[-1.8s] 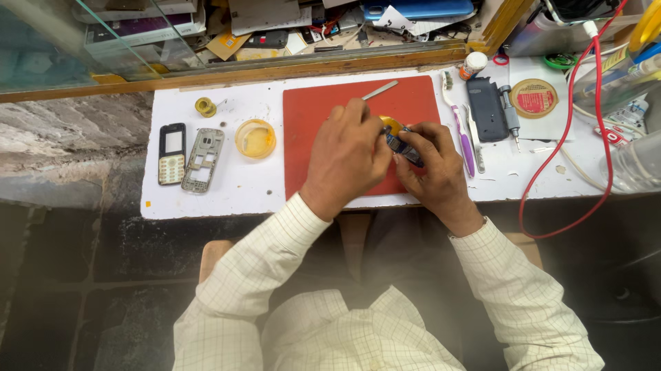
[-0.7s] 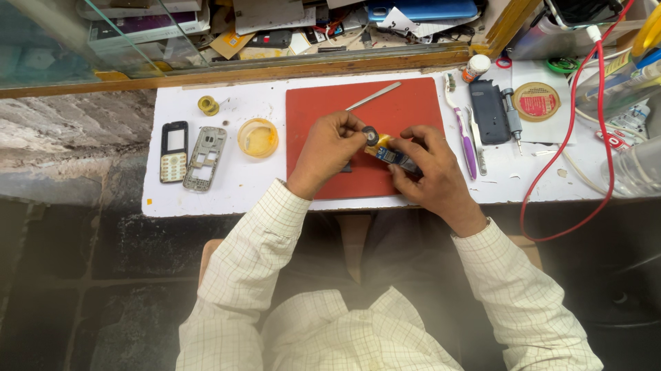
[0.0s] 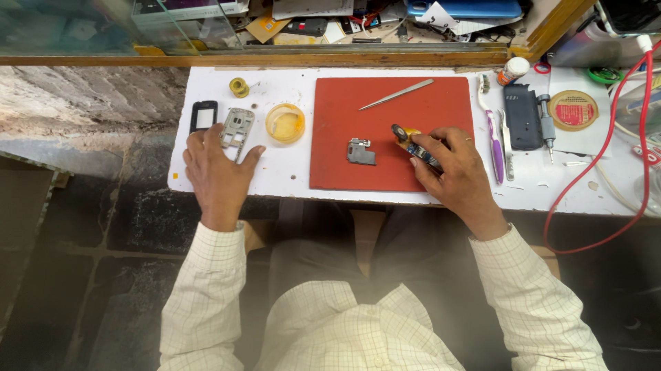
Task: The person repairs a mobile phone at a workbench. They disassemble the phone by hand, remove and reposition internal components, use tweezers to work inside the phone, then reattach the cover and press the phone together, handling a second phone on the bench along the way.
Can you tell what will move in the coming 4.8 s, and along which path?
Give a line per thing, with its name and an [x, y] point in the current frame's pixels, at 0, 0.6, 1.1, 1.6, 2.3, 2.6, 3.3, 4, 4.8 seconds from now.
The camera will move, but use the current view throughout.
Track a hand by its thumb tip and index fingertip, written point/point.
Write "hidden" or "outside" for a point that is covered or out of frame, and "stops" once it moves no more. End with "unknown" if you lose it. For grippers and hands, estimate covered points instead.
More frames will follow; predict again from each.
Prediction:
blue phone circuit board with screen: [421, 153] [428, 150] [463, 139] [448, 150] [448, 142] [450, 150] [465, 149] [455, 141] [446, 161]
silver phone inner frame: [236, 134] [240, 133] [408, 164] [420, 179] [420, 179] [420, 179] [420, 179] [432, 162] [446, 173]
yellow and silver foil tape piece: [411, 135] [417, 128] [449, 117] [427, 131] [423, 137] [416, 144] [369, 107] [365, 128] [365, 128]
left hand: [261, 153]/[220, 129] [255, 152]/[224, 134] [415, 185]/[390, 154] [410, 146]/[415, 139] [409, 139]/[410, 143] [412, 139]/[411, 132] [379, 113]/[374, 91] [460, 226]/[443, 176] [414, 161]/[422, 150]
right hand: [414, 161]/[416, 137] [419, 156]/[422, 132] [446, 147]/[465, 114] [435, 160]/[447, 135] [444, 151]/[448, 129] [434, 160]/[437, 134] [457, 156]/[453, 134] [446, 167]/[433, 146] [450, 172]/[443, 147]

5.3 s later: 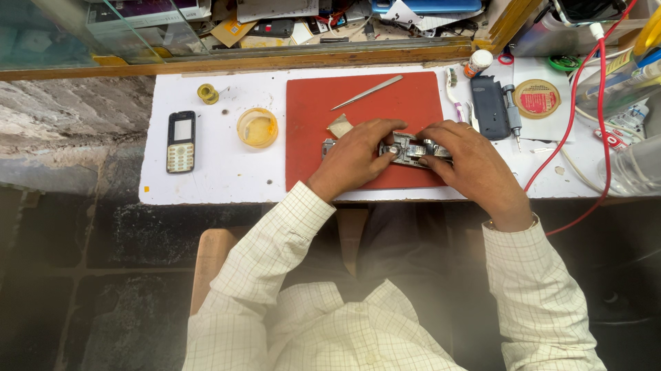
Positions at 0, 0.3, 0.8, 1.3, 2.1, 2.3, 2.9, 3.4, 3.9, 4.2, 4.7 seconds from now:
left hand: [393, 155]/[402, 124] [393, 156]/[400, 114] [393, 159]/[393, 148] [392, 168]/[384, 146] [391, 168]/[389, 151] [391, 159]/[390, 144] [394, 156]/[382, 126] [390, 158]/[392, 121] [387, 154]/[396, 111] [387, 146]/[399, 105] [387, 151]/[403, 107]
right hand: [424, 161]/[423, 136] [425, 162]/[425, 137] [425, 164]/[424, 140] [427, 161]/[424, 135] [426, 160]/[431, 143] stops

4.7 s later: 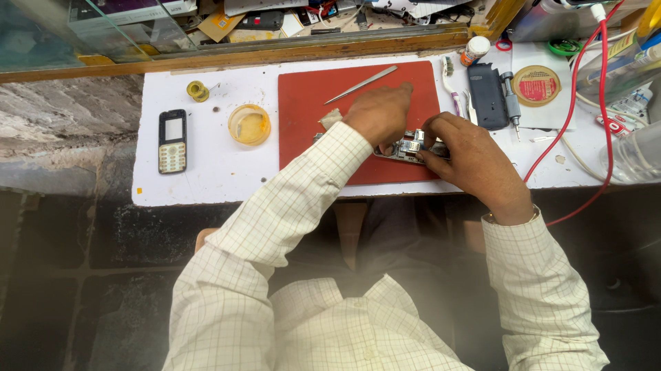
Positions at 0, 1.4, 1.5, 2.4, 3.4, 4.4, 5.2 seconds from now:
blue phone circuit board with screen: [419, 145] [417, 147] [418, 146] [432, 143] [410, 134] [412, 142] [416, 139]
left hand: [384, 144]/[400, 98] [389, 167]/[392, 129] [389, 166]/[391, 132] [387, 157]/[384, 133] [388, 132]/[382, 117] [386, 129]/[387, 115] [381, 131]/[384, 127]
right hand: [425, 157]/[429, 139] [415, 158]/[419, 128] [416, 159]/[419, 128] [427, 149]/[422, 126] [419, 153]/[421, 120] [409, 156]/[411, 130] [412, 158]/[413, 115]

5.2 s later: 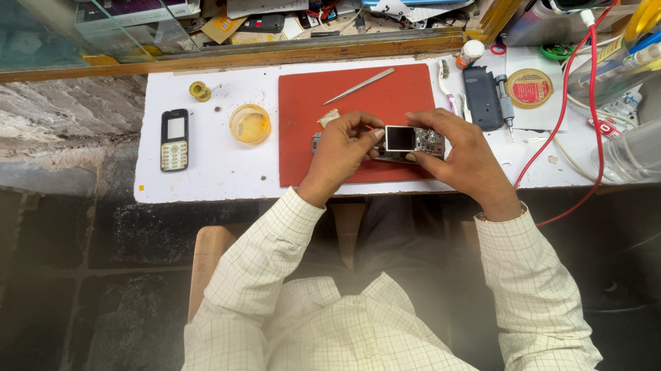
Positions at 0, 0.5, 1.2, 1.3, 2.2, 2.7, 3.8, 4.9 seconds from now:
blue phone circuit board with screen: [413, 140] [425, 130] [412, 144] stops
silver phone inner frame: [395, 156] [395, 156] [395, 156] [395, 156] [395, 156] [395, 156] [389, 143] [394, 149]
left hand: [379, 132]/[383, 128] [382, 135]/[381, 125] [372, 153]/[379, 146] [370, 154]/[378, 147] [363, 171]/[380, 149] [382, 168]/[381, 148] [378, 165]/[370, 136] [328, 162]/[321, 136]
right hand: [410, 159]/[410, 116] [421, 144]/[421, 101] [409, 161]/[407, 107] [407, 161]/[404, 107] [413, 157]/[402, 109] [413, 154]/[404, 108] [414, 165]/[410, 109] [410, 160]/[412, 107]

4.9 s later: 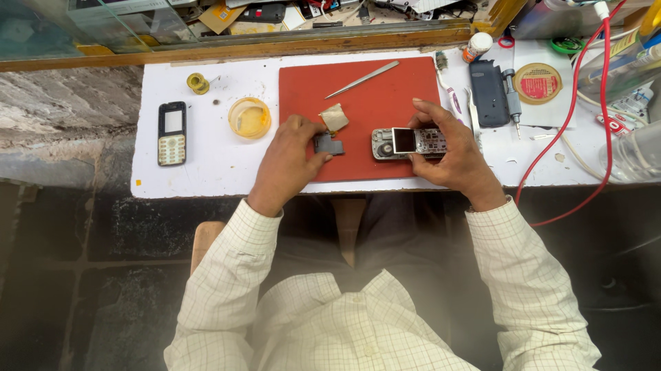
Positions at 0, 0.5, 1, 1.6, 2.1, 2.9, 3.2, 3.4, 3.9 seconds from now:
small dark grey plastic cover plate: [328, 145] [326, 140] [330, 136] [327, 137] [329, 144] [329, 153] [330, 151] [331, 148] [356, 150]
left hand: [329, 157]/[322, 131] [321, 148]/[319, 127] [316, 149]/[323, 135] [328, 154]/[319, 127] [317, 151]/[319, 139] [310, 150]/[318, 142] [322, 165]/[326, 139] [332, 164]/[326, 133] [356, 167]/[346, 123]

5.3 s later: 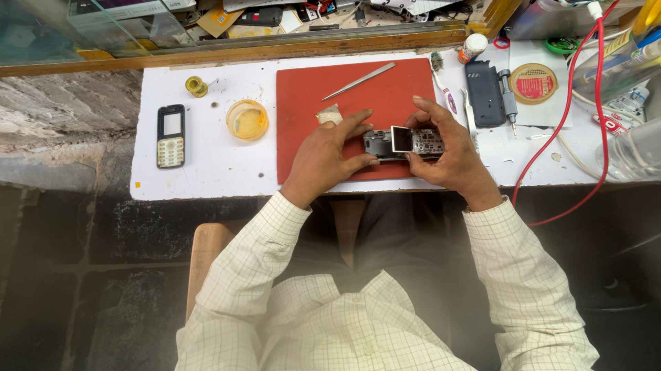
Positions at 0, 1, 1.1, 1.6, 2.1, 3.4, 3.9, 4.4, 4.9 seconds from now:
blue phone circuit board with screen: [415, 141] [412, 143] [410, 143] [406, 144] [408, 145] [384, 225] [386, 218] [385, 219] [381, 220]
silver phone inner frame: [398, 151] [399, 156] [399, 157] [400, 155] [402, 153] [384, 222] [385, 215] [384, 216] [380, 216]
left hand: [375, 164]/[367, 109] [380, 166]/[379, 133] [380, 165]/[380, 136] [376, 162]/[378, 134] [390, 164]/[395, 131] [376, 219]/[375, 201] [376, 211]/[374, 201] [378, 212]/[378, 194] [384, 209]/[374, 183]
right hand: [410, 157]/[415, 99] [408, 158]/[409, 103] [406, 158]/[407, 104] [406, 158]/[401, 144] [411, 153]/[408, 143] [385, 224]/[379, 202] [391, 218]/[396, 192] [392, 216]/[392, 197] [387, 218]/[388, 202]

